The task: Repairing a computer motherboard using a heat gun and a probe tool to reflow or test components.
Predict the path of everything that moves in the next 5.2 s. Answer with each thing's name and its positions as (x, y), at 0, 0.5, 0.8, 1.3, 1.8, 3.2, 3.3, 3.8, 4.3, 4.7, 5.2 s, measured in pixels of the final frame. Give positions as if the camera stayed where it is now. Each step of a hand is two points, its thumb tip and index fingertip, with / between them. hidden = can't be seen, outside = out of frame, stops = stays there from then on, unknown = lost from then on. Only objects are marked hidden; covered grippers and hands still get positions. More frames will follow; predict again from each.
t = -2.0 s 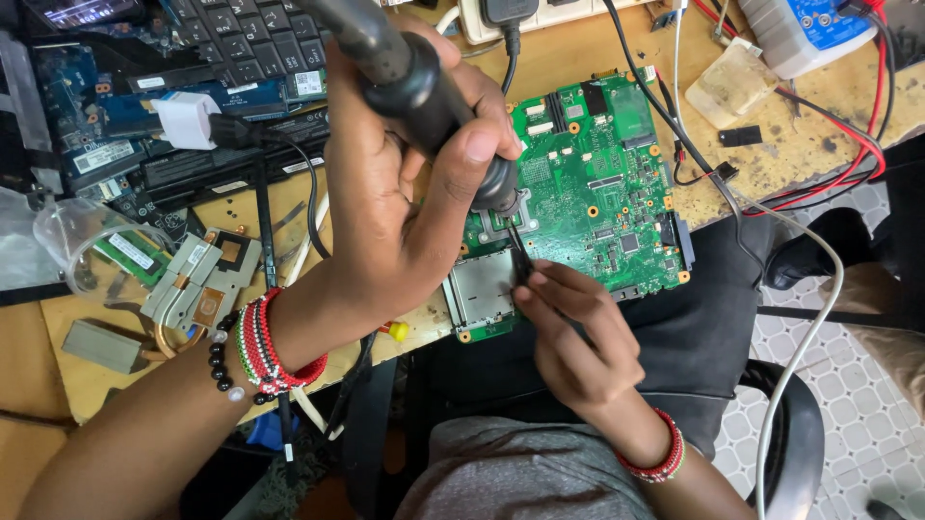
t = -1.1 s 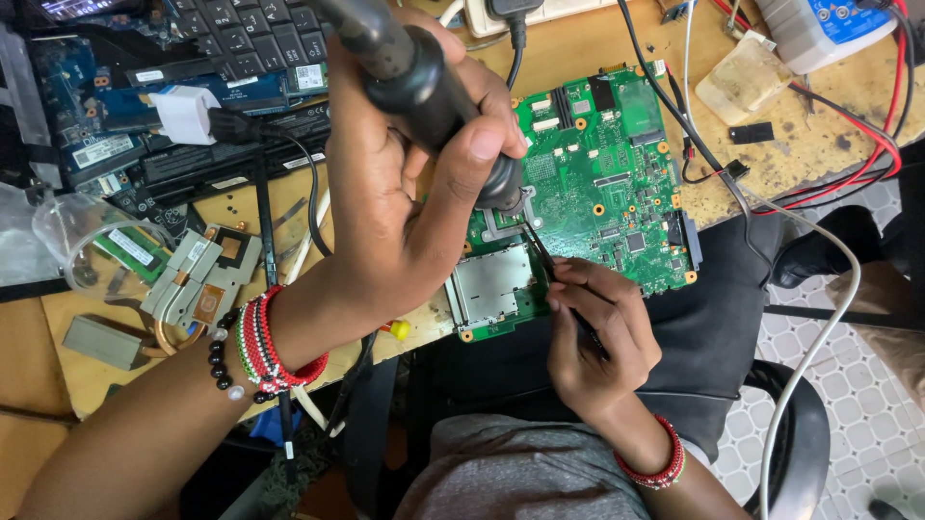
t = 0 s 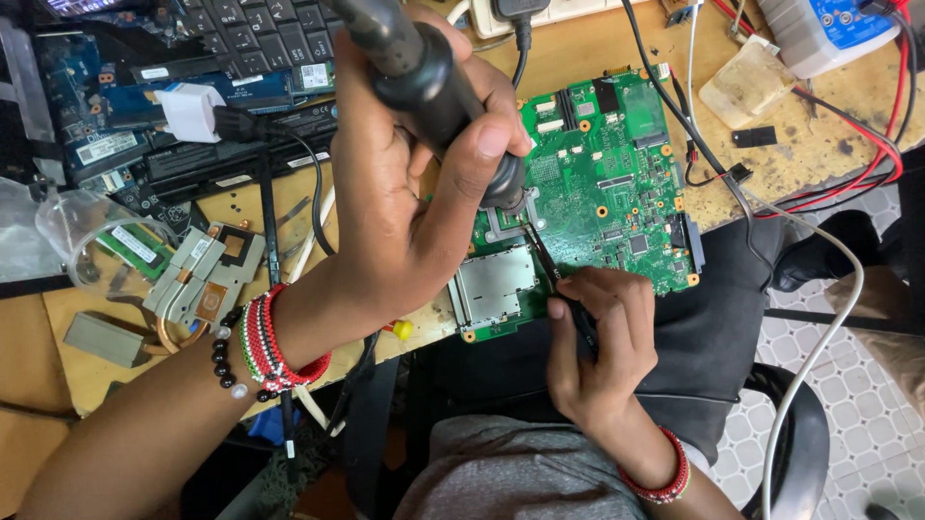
left hand: (496, 124)/(457, 57) (495, 125)/(458, 59) (494, 125)/(456, 57) (495, 124)/(457, 57) (490, 116)/(456, 59) (496, 124)/(459, 58) (495, 121)/(458, 52) (495, 124)/(458, 60) (494, 124)/(460, 62) (497, 128)/(459, 60) (494, 145)/(465, 70)
right hand: (561, 299)/(564, 288) (546, 305)/(540, 292) (566, 309)/(566, 301) (569, 306)/(567, 300) (549, 308)/(548, 308) (566, 304)/(565, 307) (565, 307)/(564, 307) (565, 305)/(564, 304) (552, 297)/(544, 300) (582, 302)/(572, 301) (585, 349)/(570, 324)

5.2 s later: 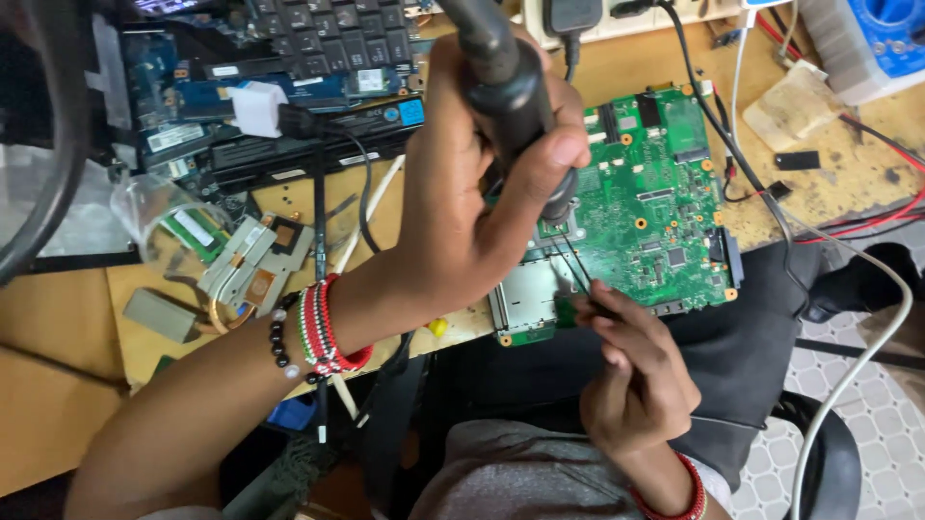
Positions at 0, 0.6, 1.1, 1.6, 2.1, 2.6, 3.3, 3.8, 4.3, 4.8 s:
black tweezers: (580, 280) (585, 277) (572, 275) (556, 272) (576, 267) (581, 268) (574, 272) (568, 272) stops
right hand: (620, 352)/(604, 328) (608, 338)/(600, 312) (585, 315)/(575, 309) (555, 327)/(536, 309) (589, 322)/(570, 310) (598, 322)/(579, 314) (576, 321)/(567, 319) (567, 321)/(552, 313) (558, 327)/(537, 308) (549, 321)/(531, 301)

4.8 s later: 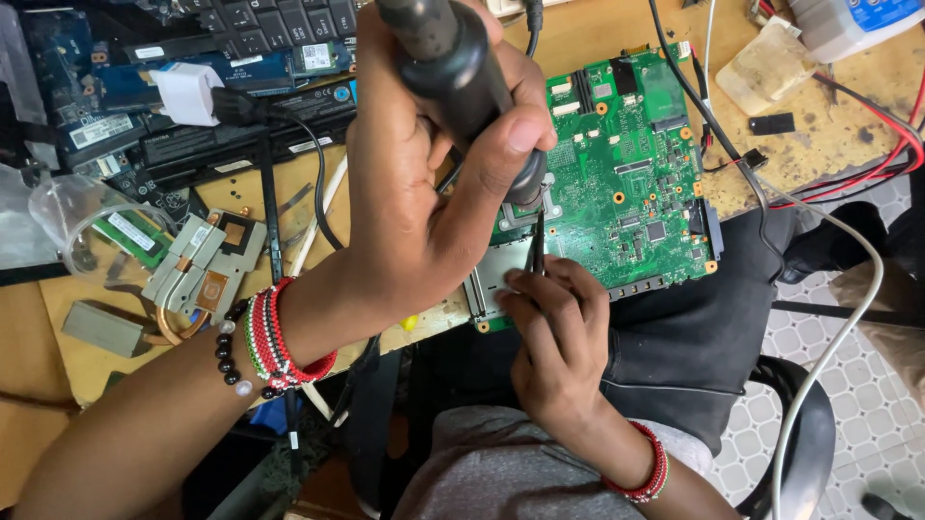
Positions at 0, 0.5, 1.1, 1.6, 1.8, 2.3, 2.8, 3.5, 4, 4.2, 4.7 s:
black heat gun: (455, 81) (460, 74) (541, 51) (510, 52) (503, 52) (503, 59) (504, 59) (501, 60) (501, 58) (501, 62) (500, 70)
black tweezers: (535, 256) (565, 262) (561, 262) (565, 261) (564, 260) (563, 261) (554, 261) stops
left hand: (526, 118)/(491, 50) (528, 115)/(487, 38) (610, 95)/(578, 18) (578, 92)/(544, 18) (570, 89)/(531, 16) (571, 97)/(532, 25) (571, 99)/(532, 25) (567, 98)/(533, 32) (567, 96)/(532, 33) (571, 99)/(535, 34) (567, 109)/(527, 36)
right hand: (525, 312)/(505, 291) (587, 324)/(576, 293) (576, 313)/(568, 301) (582, 303)/(569, 288) (582, 303)/(568, 290) (584, 302)/(568, 292) (565, 304)/(555, 290) (567, 299)/(557, 290) (572, 293)/(559, 289) (575, 295)/(553, 288) (572, 304)/(552, 292)

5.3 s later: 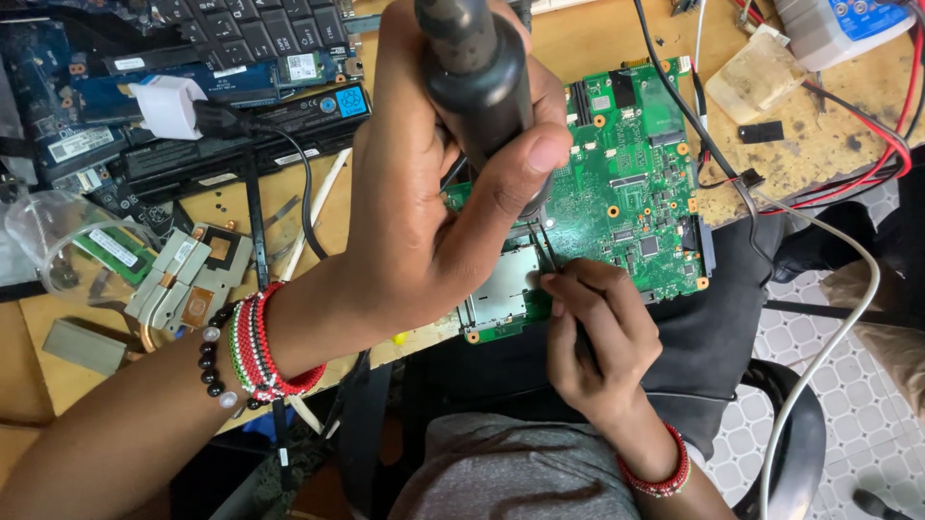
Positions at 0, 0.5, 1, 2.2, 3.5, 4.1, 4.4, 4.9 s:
black heat gun: (481, 97) (484, 96) (484, 95) (478, 96) (485, 95) (399, 39) (175, 27) hidden
black tweezers: (548, 261) (553, 261) (560, 265) (575, 270) (548, 267) (645, 259) (641, 156) (439, 54)
black cooling fan: hidden hidden hidden hidden hidden hidden (423, 177) (440, 169)
left hand: (552, 137)/(511, 64) (551, 136)/(514, 56) (551, 136)/(514, 56) (544, 136)/(506, 80) (553, 143)/(515, 83) (488, 74)/(432, 33) unknown
right hand: (569, 292)/(549, 284) (573, 299)/(551, 295) (584, 297)/(561, 296) (581, 317)/(581, 287) (566, 297)/(557, 292) (643, 313)/(625, 276) (615, 225)/(585, 192) (458, 95)/(467, 118)

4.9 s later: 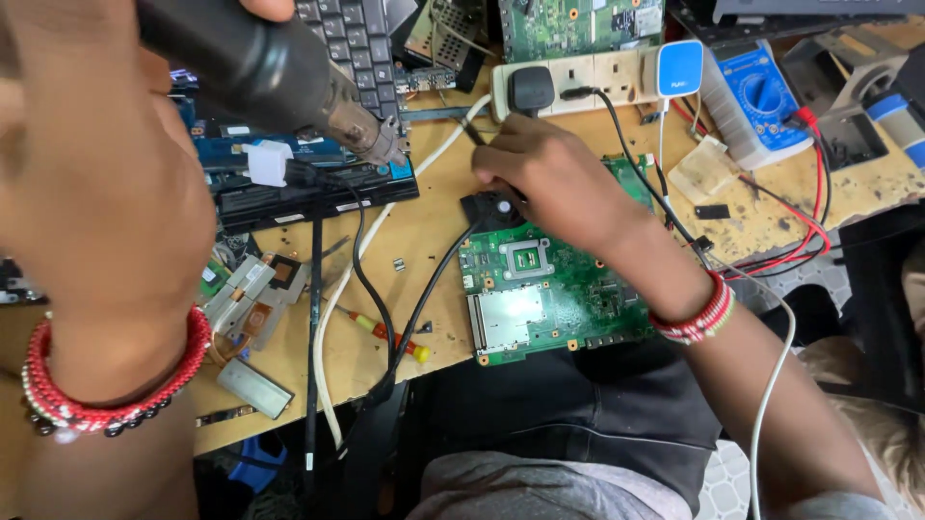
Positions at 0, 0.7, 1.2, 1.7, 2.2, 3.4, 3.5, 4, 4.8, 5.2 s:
black heat gun: (253, 65) (294, 72) (379, 68) (517, 163) (525, 160) (523, 168) stops
black tweezers: (480, 143) (462, 127) (606, 226) (585, 286) (576, 301) (588, 292) (588, 290) (589, 278) (593, 294) (574, 303)
green motherboard: (569, 267) (569, 270) (593, 249) stops
black cooling fan: (496, 209) (480, 196) (520, 156) hidden hidden hidden hidden hidden hidden hidden
left hand: (117, 119)/(97, 58) (224, 76)/(182, 2) (410, 89)/(367, 17) (554, 187)/(536, 146) (562, 186)/(542, 140) (563, 190)/(540, 152) (563, 189)/(540, 153) (557, 191)/(537, 148) stops
right hand: (490, 171)/(497, 186) (491, 169)/(484, 172) (583, 216)/(575, 165) (597, 311)/(594, 301) (584, 316)/(591, 319) (614, 304)/(609, 297) (613, 303)/(608, 298) (616, 281)/(606, 284) (611, 306)/(613, 300) (588, 324)/(592, 319)

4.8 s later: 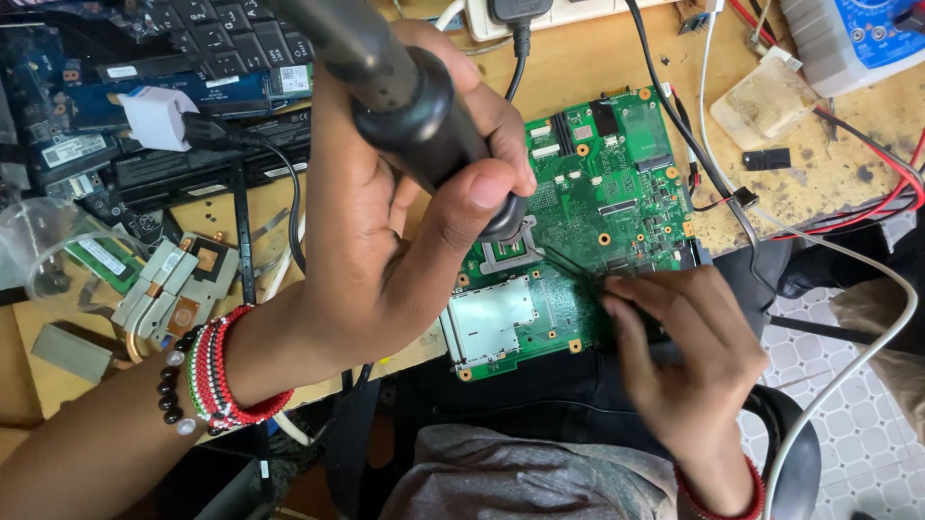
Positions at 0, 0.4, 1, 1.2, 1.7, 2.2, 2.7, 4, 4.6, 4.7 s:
black tweezers: (587, 279) (562, 291) (558, 297) (558, 297) (541, 298) (540, 302) (533, 303) (575, 290) stops
left hand: (492, 177)/(460, 82) (503, 179)/(468, 88) (499, 178)/(466, 96) (500, 174)/(465, 99) stops
right hand: (610, 296)/(613, 287) (578, 317)/(583, 313) (577, 325)/(576, 321) (577, 323)/(575, 322) (548, 321)/(547, 330) (548, 327)/(547, 343) (541, 326)/(542, 352) (589, 315)/(604, 317) (591, 318)/(600, 309) (593, 318)/(603, 309)

